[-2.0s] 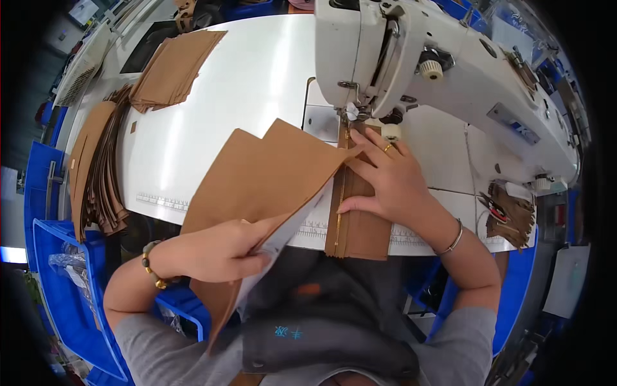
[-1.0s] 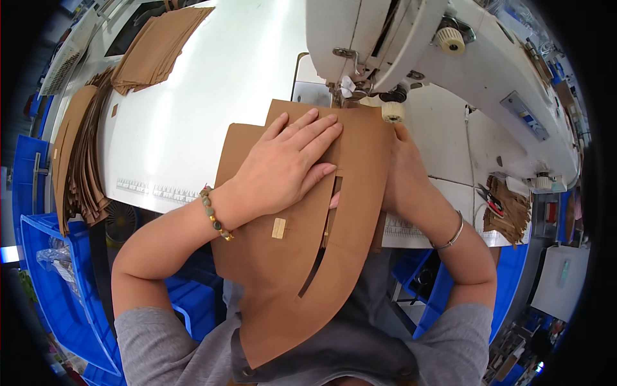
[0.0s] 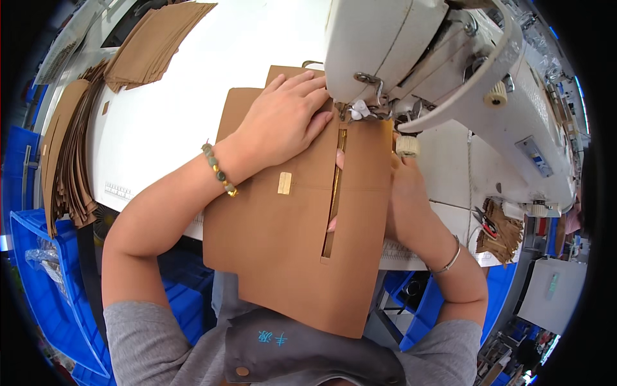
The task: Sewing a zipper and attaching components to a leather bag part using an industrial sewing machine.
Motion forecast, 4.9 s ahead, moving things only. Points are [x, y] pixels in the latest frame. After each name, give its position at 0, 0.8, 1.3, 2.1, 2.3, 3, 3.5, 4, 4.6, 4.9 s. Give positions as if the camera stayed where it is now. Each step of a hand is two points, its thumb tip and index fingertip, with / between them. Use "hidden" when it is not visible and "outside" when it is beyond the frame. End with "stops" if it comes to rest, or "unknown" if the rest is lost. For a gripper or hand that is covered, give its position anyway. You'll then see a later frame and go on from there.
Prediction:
left hand: [326, 116]/[325, 93] [312, 173]/[335, 140] [318, 163]/[336, 142] [320, 163]/[332, 145] [324, 165]/[333, 145] [325, 175]/[335, 136] stops
right hand: [336, 209]/[341, 153] [350, 199]/[340, 155] [351, 198]/[340, 155] [389, 167]/[389, 148] [375, 160]/[382, 139] [340, 186]/[345, 146] stops

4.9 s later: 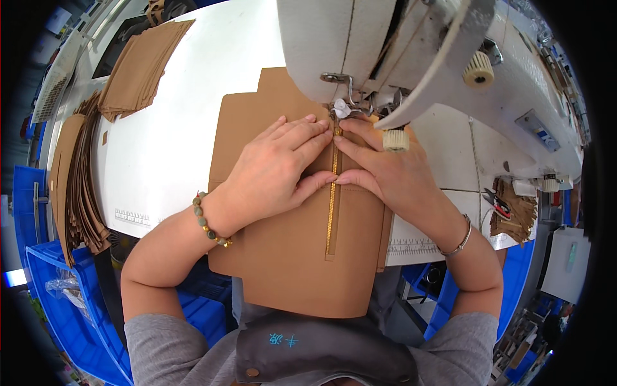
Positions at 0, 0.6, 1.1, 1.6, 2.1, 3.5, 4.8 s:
brown leather bag panel with zipper slot: [303, 203] [301, 201] [301, 202] [306, 196] [304, 197] [304, 190] [290, 181]
gold zipper on brown fabric strip: [334, 195] [334, 193] [334, 192] [335, 186] [335, 188] [337, 184] [343, 174]
left hand: [326, 177]/[327, 133] [329, 174]/[327, 133] [330, 175]/[328, 131] [331, 171]/[327, 130] [331, 175]/[329, 135] [329, 172]/[334, 137] [259, 224]/[278, 203]
right hand: [341, 183]/[340, 140] [342, 182]/[341, 140] [343, 180]/[343, 140] [411, 106]/[409, 100] [389, 129]/[390, 117] [348, 166]/[346, 129] [325, 256]/[327, 239]

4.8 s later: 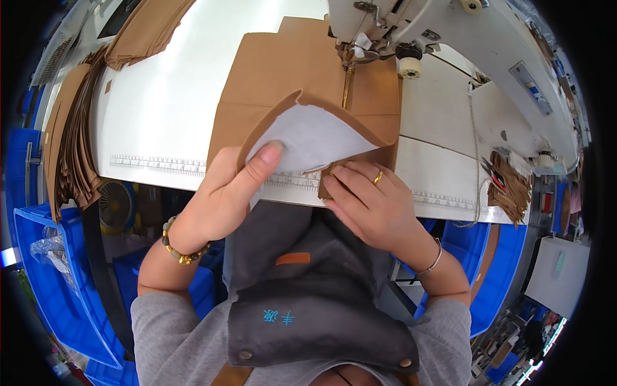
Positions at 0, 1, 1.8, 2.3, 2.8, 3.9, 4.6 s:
brown leather bag panel with zipper slot: [307, 108] [306, 114] [312, 136] [313, 137] [309, 135] [313, 133] [316, 131]
left hand: [274, 143]/[289, 136] [285, 149]/[294, 158] [314, 230]/[345, 196] [317, 233]/[345, 198] [345, 266]/[339, 203] [321, 219]/[336, 196] [337, 166]/[340, 98]
right hand: [330, 203]/[334, 182] [340, 199]/[342, 186] [351, 226]/[346, 203] [354, 227]/[347, 209] [403, 218]/[407, 212] [356, 207]/[352, 177] [350, 153]/[351, 101]

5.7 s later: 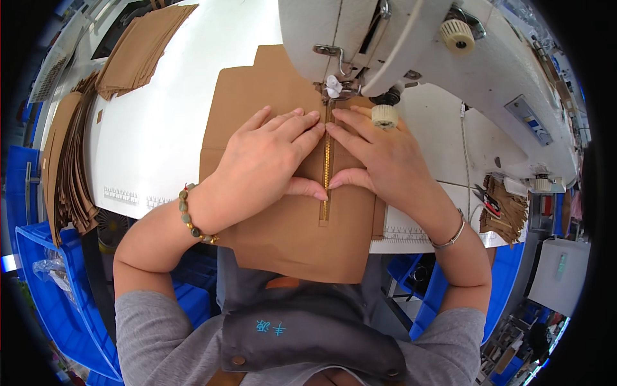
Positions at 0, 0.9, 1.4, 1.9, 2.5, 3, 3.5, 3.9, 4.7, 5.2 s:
brown leather bag panel with zipper slot: [294, 164] [293, 160] [292, 156] [294, 140] [297, 119] [296, 108] [297, 102] stops
gold zipper on brown fabric strip: [328, 159] [327, 155] [328, 149] [329, 135] [331, 120] [330, 115] stops
left hand: [316, 196]/[319, 125] [317, 190]/[318, 120] [313, 203]/[316, 138] [314, 191]/[319, 125] [314, 179]/[314, 124] [316, 172]/[320, 118] [307, 201]/[312, 135] [294, 191]/[318, 145] [314, 139]/[303, 137] [302, 190]/[321, 150]
right hand: [332, 186]/[333, 125] [334, 182]/[343, 123] [337, 196]/[339, 150] [336, 193]/[336, 143] [334, 193]/[338, 146] [330, 186]/[335, 141] [332, 172]/[339, 145] [331, 174]/[339, 147] [334, 176]/[327, 158] [340, 182]/[335, 175]

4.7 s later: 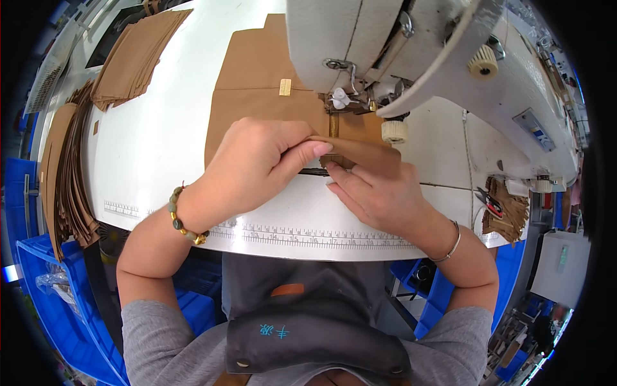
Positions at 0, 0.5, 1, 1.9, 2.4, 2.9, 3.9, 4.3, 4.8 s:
brown leather bag panel with zipper slot: [297, 106] [299, 108] [299, 109] [294, 95] [294, 93] [288, 89] [291, 82] [296, 81] [296, 82]
left hand: [319, 149]/[307, 147] [307, 200]/[325, 159] [307, 202]/[325, 160] [327, 180]/[324, 137] [324, 175]/[324, 127] [325, 170]/[326, 117] [324, 165]/[327, 117] [330, 170]/[331, 119] [329, 169]/[329, 120]
right hand: [338, 185]/[331, 167] [344, 191]/[339, 183] [336, 199]/[337, 191] [341, 168]/[343, 135] [367, 146]/[364, 132] [341, 161]/[345, 136] [353, 162]/[357, 140] unknown

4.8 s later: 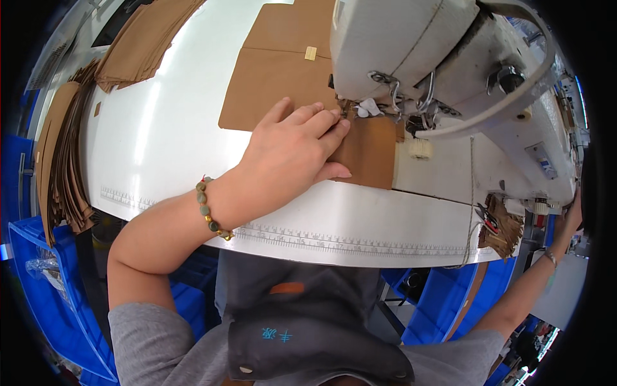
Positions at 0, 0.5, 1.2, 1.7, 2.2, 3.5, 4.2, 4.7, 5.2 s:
brown leather bag panel with zipper slot: [314, 82] [316, 80] [328, 102] [394, 149] [397, 150] [421, 154] [420, 156] [384, 154] [383, 131]
gold zipper on brown fabric strip: hidden hidden hidden [404, 137] [406, 137] [432, 152] [424, 138] [406, 153] [387, 143]
left hand: [339, 173]/[343, 124] [341, 170]/[342, 123] [351, 180]/[378, 152] [297, 176]/[335, 161] [324, 175]/[338, 163] [367, 156]/[383, 137] [374, 154]/[388, 138] [323, 169]/[347, 141] [321, 144]/[323, 134]
right hand: [577, 198]/[576, 191] [577, 200]/[573, 191] [561, 205]/[558, 195] unknown

